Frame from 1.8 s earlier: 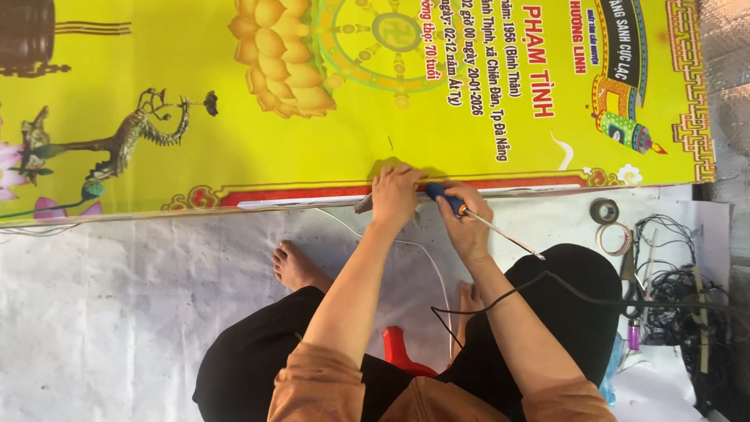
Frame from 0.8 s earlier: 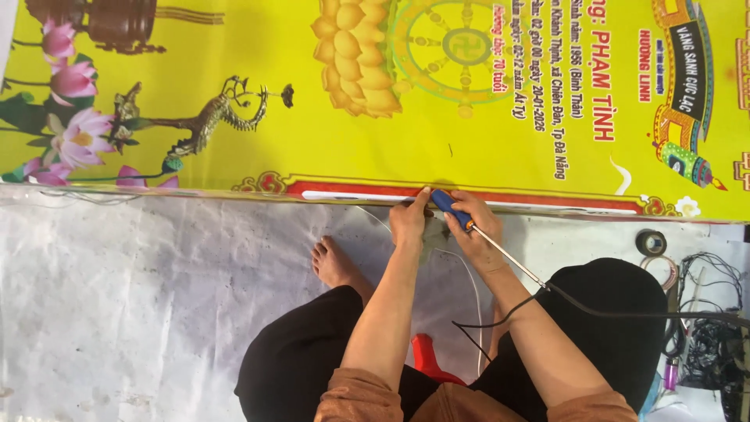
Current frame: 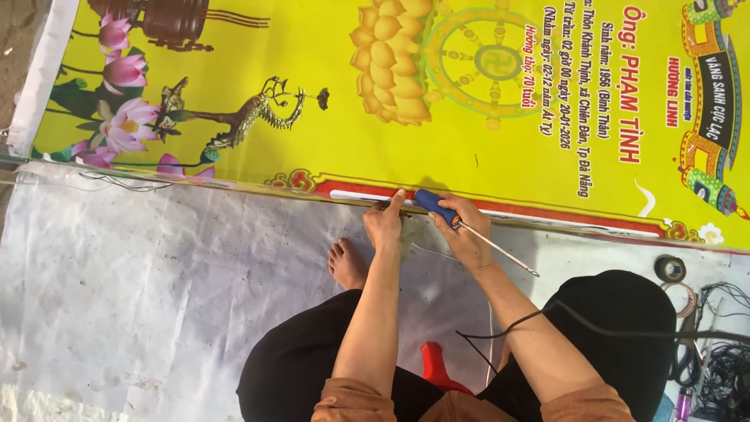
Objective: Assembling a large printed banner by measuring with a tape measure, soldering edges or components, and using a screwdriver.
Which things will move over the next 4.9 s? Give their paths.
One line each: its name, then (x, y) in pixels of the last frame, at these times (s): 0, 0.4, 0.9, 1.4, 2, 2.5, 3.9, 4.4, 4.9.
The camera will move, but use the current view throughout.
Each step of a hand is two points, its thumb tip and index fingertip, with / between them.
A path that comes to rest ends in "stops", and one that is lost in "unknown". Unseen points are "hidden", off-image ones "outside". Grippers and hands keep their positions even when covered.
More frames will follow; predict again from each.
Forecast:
blue-handled screwdriver: (462, 224) (443, 212) (404, 169) (379, 169) (359, 174) (347, 178) (382, 176) (500, 196) (480, 220)
grey-brown cloth rag: (405, 232) (377, 225) (374, 220) (342, 213) (340, 217) (324, 217) (314, 218) (318, 215) (387, 156)
left hand: (404, 193)/(395, 208) (371, 187)/(366, 201) (377, 185)/(372, 200) (336, 181)/(331, 192) (331, 176)/(328, 198) (306, 178)/(308, 205) (308, 178)/(285, 197) (296, 196)/(302, 169) (346, 112)/(344, 116)
right hand: (430, 213)/(440, 203) (408, 205)/(417, 196) (380, 180)/(389, 175) (373, 182)/(374, 180) (353, 198)/(370, 192) (347, 198)/(359, 193) (360, 187)/(369, 175) (494, 181)/(490, 186) (460, 212)/(460, 209)

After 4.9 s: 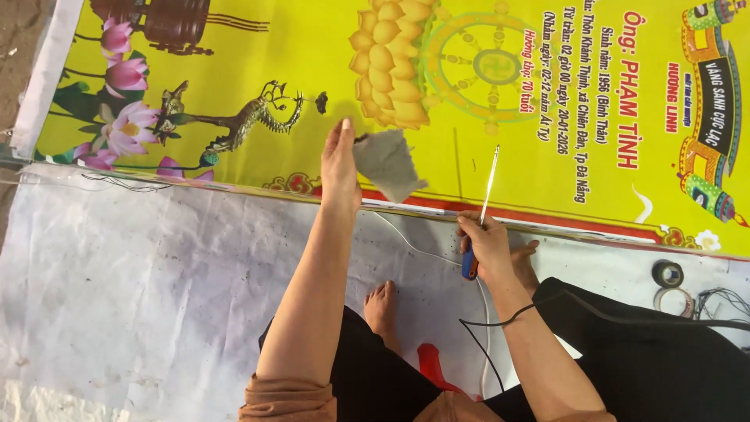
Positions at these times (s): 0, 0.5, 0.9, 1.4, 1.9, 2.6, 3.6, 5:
blue-handled screwdriver: (479, 227) (432, 218) (430, 215) (493, 210) (471, 225) (486, 230) (503, 227) (497, 252)
left hand: (346, 121)/(344, 123) (380, 207)/(382, 193) (393, 210)/(395, 195) (398, 211)/(396, 197) (436, 213)/(441, 208) (440, 222)/(444, 212) (458, 218)/(462, 211) (502, 218)/(507, 184)
right hand: (459, 219)/(459, 216) (422, 212)/(421, 200) (416, 208)/(414, 200) (475, 216)/(484, 207) (460, 215)/(463, 206) (486, 222)/(486, 210) (498, 228)/(507, 212) (513, 216)/(502, 232)

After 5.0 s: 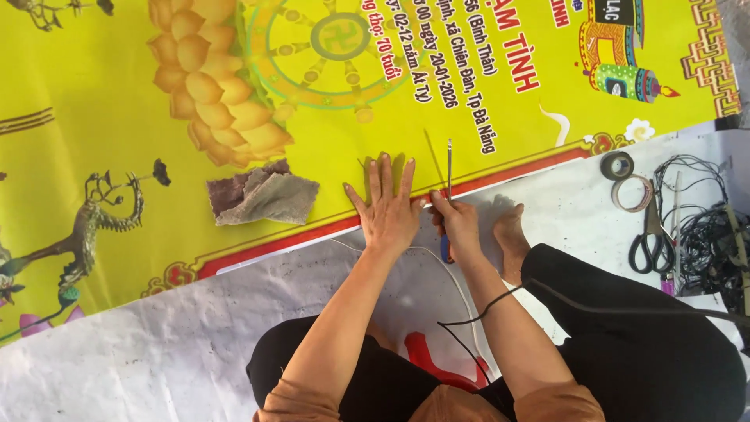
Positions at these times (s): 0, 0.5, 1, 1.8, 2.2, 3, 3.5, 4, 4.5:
blue-handled screwdriver: (448, 211) (469, 202) (449, 208) (591, 146) (517, 217) (517, 217) (533, 216) (524, 192) (533, 194)
left hand: (421, 200)/(410, 163) (425, 203)/(434, 173) (421, 210)/(435, 180) (438, 220)/(446, 187) (475, 201)/(484, 176) (537, 191)/(554, 158) (540, 176)/(547, 151) (539, 175)/(537, 131) (539, 170)/(532, 116)
right hand: (432, 191)/(429, 211) (451, 183)/(447, 202) (438, 190)/(439, 207) (641, 153)/(613, 148) (537, 196)/(521, 171) (575, 173)/(559, 153) (556, 183)/(553, 185) (544, 158)/(539, 184) (552, 155)/(540, 181)

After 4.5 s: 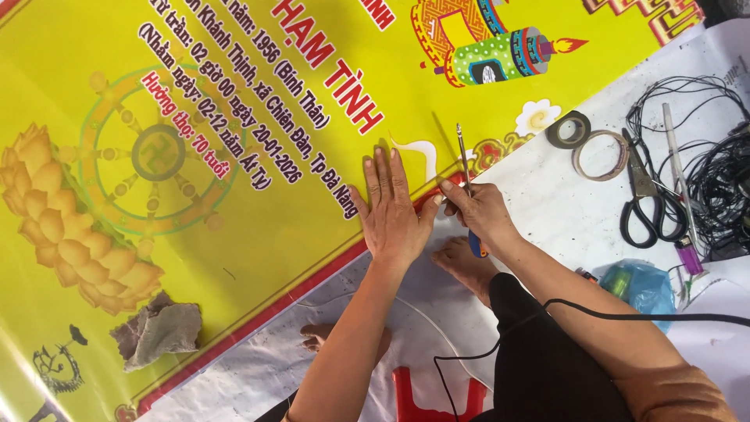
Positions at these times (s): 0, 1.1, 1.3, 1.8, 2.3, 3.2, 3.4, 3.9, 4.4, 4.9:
blue-handled screwdriver: (470, 199) (514, 181) (474, 218) (449, 218) (584, 180) (595, 193) stops
left hand: (437, 200)/(394, 151) (428, 219)/(426, 180) (428, 222)/(429, 175) (425, 219)/(429, 177) (425, 216)/(429, 175) (422, 219)/(426, 175) (421, 218)/(426, 176) (466, 200)/(490, 151) (460, 187)/(482, 142) (453, 183)/(483, 144)
right hand: (444, 179)/(447, 208) (463, 184)/(478, 169) (427, 206)/(438, 200) (423, 203)/(435, 202) (556, 177)/(567, 181) (476, 204)/(483, 167) (503, 185)/(508, 151) (521, 166)/(533, 164) (504, 125)/(499, 160) (550, 99)/(545, 132)

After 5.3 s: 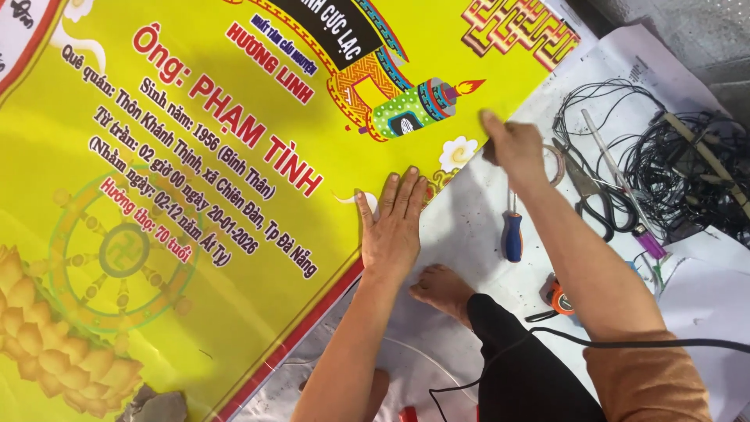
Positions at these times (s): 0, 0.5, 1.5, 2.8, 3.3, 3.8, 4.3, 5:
left hand: (403, 220)/(421, 180) (402, 218)/(421, 179) (420, 215)/(420, 178) (425, 217)/(410, 203) (424, 209)/(418, 192) (432, 201)/(427, 183) (442, 191)/(438, 171) (446, 186)/(442, 162)
right hand: (481, 112)/(483, 144) (493, 88)/(490, 115) (466, 146)/(467, 172) (432, 207)/(424, 180) (432, 202)/(430, 176) (445, 183)/(446, 157) (465, 158)/(468, 137) (498, 127)/(492, 106)

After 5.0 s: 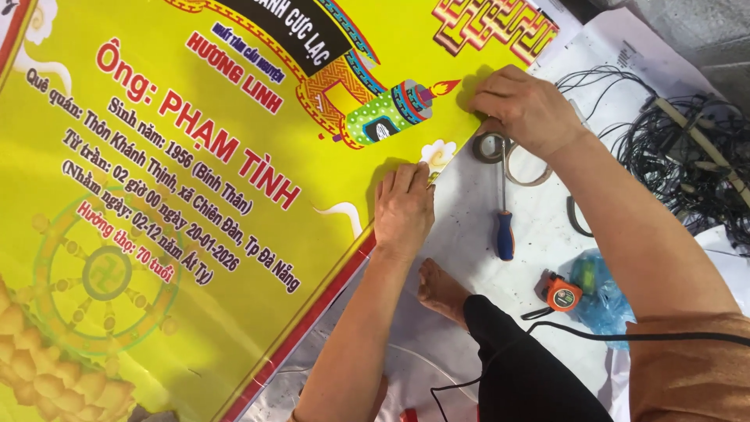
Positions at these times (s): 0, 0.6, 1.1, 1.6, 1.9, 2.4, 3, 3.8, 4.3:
blue-handled screwdriver: (503, 207) (503, 207) (503, 207) (503, 207) (503, 207) (503, 207) (514, 216) outside outside
thin brown tape roll: (527, 163) (527, 163) (527, 163) (527, 163) (532, 170) (536, 163) (545, 174) stops
black tape roll: (491, 145) (491, 145) (491, 145) (491, 145) (491, 145) (512, 143) (519, 141) stops
right hand: (481, 124)/(472, 104) (486, 111)/(486, 89) (532, 69)/(518, 48) (496, 191)/(513, 191) (524, 199)/(546, 202) (510, 165)/(517, 153) (506, 200)/(517, 206) outside (564, 12)/(561, 14)

